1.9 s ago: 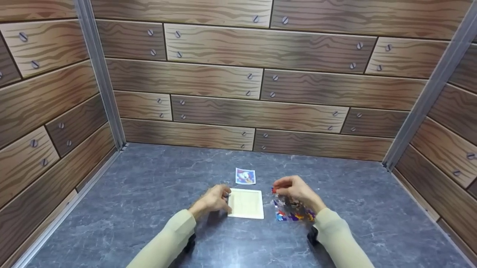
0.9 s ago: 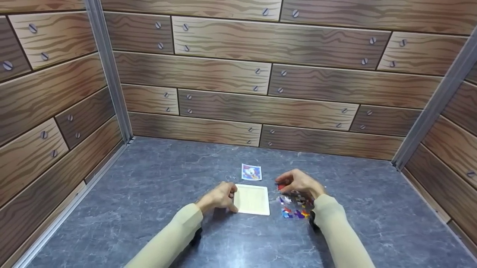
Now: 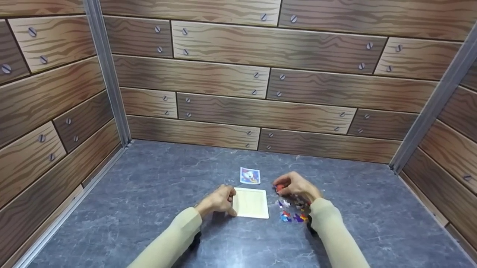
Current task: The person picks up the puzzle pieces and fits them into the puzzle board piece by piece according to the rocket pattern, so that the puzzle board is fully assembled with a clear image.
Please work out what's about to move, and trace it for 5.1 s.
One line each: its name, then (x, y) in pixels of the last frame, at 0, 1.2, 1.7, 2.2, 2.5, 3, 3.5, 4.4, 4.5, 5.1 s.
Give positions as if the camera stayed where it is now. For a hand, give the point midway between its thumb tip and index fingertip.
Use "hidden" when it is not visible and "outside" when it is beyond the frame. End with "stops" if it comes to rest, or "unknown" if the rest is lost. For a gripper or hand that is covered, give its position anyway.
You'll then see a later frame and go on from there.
red corner puzzle piece: (279, 188) (262, 193) (251, 195) (246, 195) (243, 196) stops
right hand: (282, 191) (266, 194) (257, 196) (251, 196) (251, 195) (252, 200) (251, 197) (252, 195) (253, 195) (266, 190)

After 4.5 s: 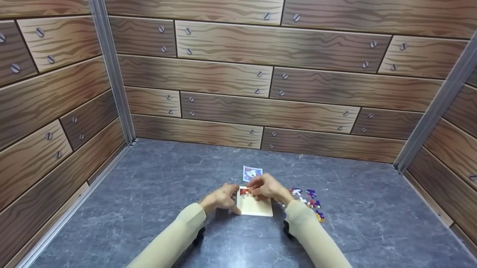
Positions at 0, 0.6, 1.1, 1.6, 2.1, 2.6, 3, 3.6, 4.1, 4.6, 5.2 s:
red, white and purple puzzle piece: (295, 191) (295, 191) (295, 191) (295, 191) (295, 191) (295, 190) (289, 188) (275, 188) (266, 191) (256, 193) (254, 193)
right hand: (256, 193) (269, 189) (288, 187) (297, 190) (297, 193) (298, 194) (292, 189) (280, 188) (272, 192) (263, 193) (261, 193)

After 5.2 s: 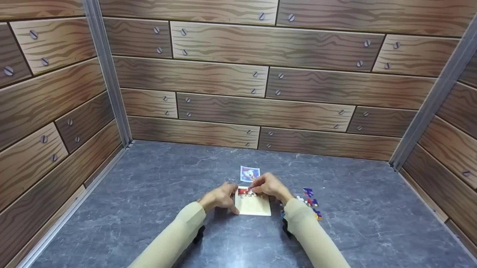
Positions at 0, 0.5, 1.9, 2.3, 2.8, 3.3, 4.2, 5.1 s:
right hand: (258, 192) (259, 193) (271, 190) (280, 189) (294, 183) (305, 187) (310, 194) (312, 193)

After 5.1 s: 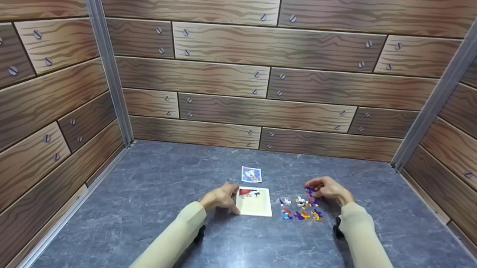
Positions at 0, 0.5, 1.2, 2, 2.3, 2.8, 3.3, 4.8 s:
purple corner puzzle piece: (310, 191) (311, 190) (309, 185) (291, 186) (285, 187) (275, 189) (267, 190) (262, 193)
right hand: (313, 193) (312, 194) (310, 189) (295, 190) (288, 191) (281, 191) (275, 190) (269, 196)

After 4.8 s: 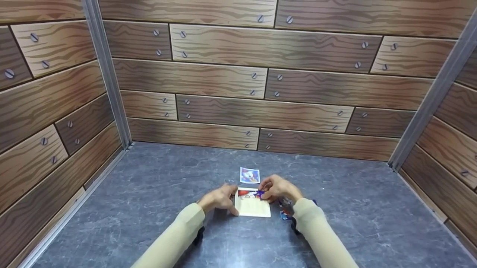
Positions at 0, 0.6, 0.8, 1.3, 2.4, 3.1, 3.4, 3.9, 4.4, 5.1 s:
white and purple puzzle piece: hidden hidden hidden hidden (282, 201) (280, 199) (281, 199) (279, 198) (276, 198) (267, 197)
right hand: (267, 197) (266, 197) (266, 196) (272, 191) (284, 202) (285, 203) (285, 202) (284, 201) (280, 198) (273, 196)

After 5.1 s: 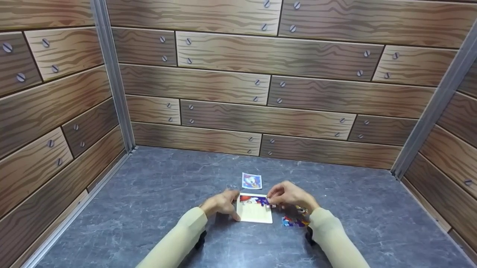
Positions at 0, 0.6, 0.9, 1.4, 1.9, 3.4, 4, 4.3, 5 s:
white and purple puzzle piece: (269, 203) (260, 204) (258, 204) (251, 205) (246, 203) stops
right hand: (274, 202) (267, 204) (266, 204) (259, 206) (257, 204) (252, 207) stops

